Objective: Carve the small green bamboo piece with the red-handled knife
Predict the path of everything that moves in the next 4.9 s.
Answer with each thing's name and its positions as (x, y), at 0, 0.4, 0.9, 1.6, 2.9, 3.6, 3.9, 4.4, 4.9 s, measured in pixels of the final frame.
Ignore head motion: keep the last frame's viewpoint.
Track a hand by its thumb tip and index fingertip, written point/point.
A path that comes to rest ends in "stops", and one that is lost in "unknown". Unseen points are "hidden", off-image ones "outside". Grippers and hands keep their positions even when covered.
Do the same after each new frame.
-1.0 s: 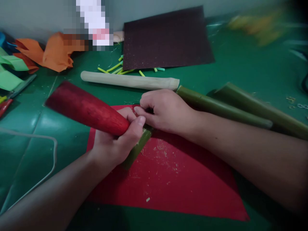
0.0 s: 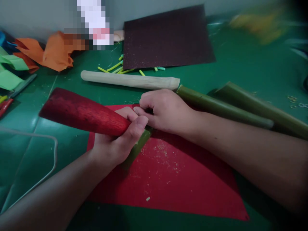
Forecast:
red-handled carving knife: (94, 118) (103, 110) (96, 115) (93, 115) (94, 121) (99, 114) (93, 117) (98, 116) (94, 116)
left hand: (148, 115)/(141, 135) (146, 118)/(133, 143) (147, 113)/(142, 134) (143, 120)/(134, 143) (144, 120)/(142, 135) (143, 121)/(137, 140) (144, 118)/(134, 142) (147, 114)/(140, 135) (143, 117)/(135, 141)

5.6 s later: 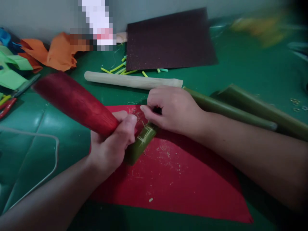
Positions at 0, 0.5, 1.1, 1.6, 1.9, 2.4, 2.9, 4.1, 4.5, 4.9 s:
red-handled carving knife: (89, 112) (84, 110) (80, 108) (91, 106) (99, 102) (85, 103) (105, 102) (110, 102) (100, 103) (100, 107)
small green bamboo piece: (146, 136) (151, 160) (140, 135) (140, 132) (141, 130) (139, 127) (142, 128) (145, 129) (144, 129) (142, 130)
left hand: (135, 114)/(129, 142) (126, 105)/(127, 129) (121, 102)/(121, 120) (128, 109)/(123, 130) (131, 110)/(124, 128) (128, 105)/(125, 122) (136, 112)/(129, 126) (140, 113)/(132, 125) (138, 111)/(130, 126) (136, 109)/(130, 121)
right hand: (142, 107)/(153, 115) (152, 166)/(153, 143) (144, 140)/(143, 130) (135, 136)/(137, 127) (134, 134)/(135, 126) (135, 133)/(139, 125) (138, 134)/(140, 128) (138, 133)/(139, 126) stops

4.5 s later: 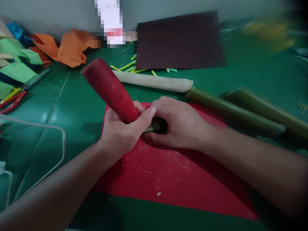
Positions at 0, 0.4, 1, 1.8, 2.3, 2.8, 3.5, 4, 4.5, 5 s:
red-handled carving knife: (117, 98) (115, 102) (126, 96) (129, 97) (111, 97) (125, 94) (123, 97) (110, 100) (127, 97) (111, 97)
small green bamboo piece: (154, 126) (152, 127) (156, 127) (159, 128) (152, 128) (157, 128) (158, 129) (151, 128) (160, 130) (152, 127)
left hand: (152, 107)/(144, 122) (149, 106)/(144, 117) (154, 112)/(147, 123) (157, 114)/(147, 126) (154, 104)/(143, 123) (158, 113)/(150, 123) (162, 110)/(147, 127) (153, 106)/(147, 118) (164, 113)/(150, 127) (154, 106)/(147, 118)

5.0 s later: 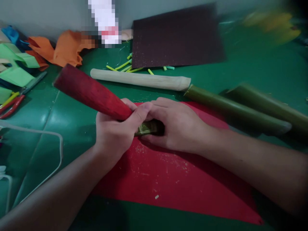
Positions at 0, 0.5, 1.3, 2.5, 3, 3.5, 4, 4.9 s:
red-handled carving knife: (103, 99) (122, 96) (119, 94) (115, 94) (111, 95) (116, 95) (126, 99) (75, 118)
small green bamboo piece: (148, 128) (154, 129) (151, 128) (150, 130) (149, 131) (151, 129) (159, 132) (144, 130)
left hand: (148, 107)/(141, 120) (157, 114)/(146, 126) (153, 109)/(143, 123) (153, 110)/(142, 126) (151, 107)/(141, 122) (154, 110)/(145, 123) (161, 119)/(147, 131) (119, 96)/(120, 102)
right hand: (145, 134)/(145, 124) (143, 133)/(150, 126) (144, 132)/(146, 125) (142, 136)/(145, 128) (142, 136)/(146, 127) (142, 134)/(148, 127) (143, 134)/(151, 129) (143, 135)/(147, 127)

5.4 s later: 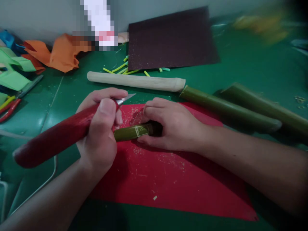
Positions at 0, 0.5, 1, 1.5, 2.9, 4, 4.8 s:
red-handled carving knife: (75, 128) (86, 120) (96, 113) (101, 120) (92, 111) (96, 128) (92, 121)
small green bamboo piece: (141, 130) (142, 130) (146, 128) (152, 129) (145, 128) (149, 127) (144, 128)
right hand: (140, 136)/(141, 127) (140, 135)/(143, 128) (139, 135)/(143, 127) (141, 136)/(148, 129) (141, 134)/(146, 126) (140, 131)/(145, 126) (138, 133)/(142, 124)

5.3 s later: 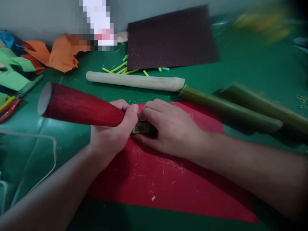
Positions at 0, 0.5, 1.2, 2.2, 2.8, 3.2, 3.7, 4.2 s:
red-handled carving knife: (91, 110) (93, 107) (95, 116) (91, 105) (94, 106) (101, 100) (96, 106) (86, 106)
left hand: (135, 106)/(131, 123) (132, 109)/(126, 128) (135, 108)/(133, 123) (131, 102)/(130, 121) (134, 104)/(132, 122) (134, 108)/(130, 125) (135, 104)/(132, 122) (132, 106)/(127, 126)

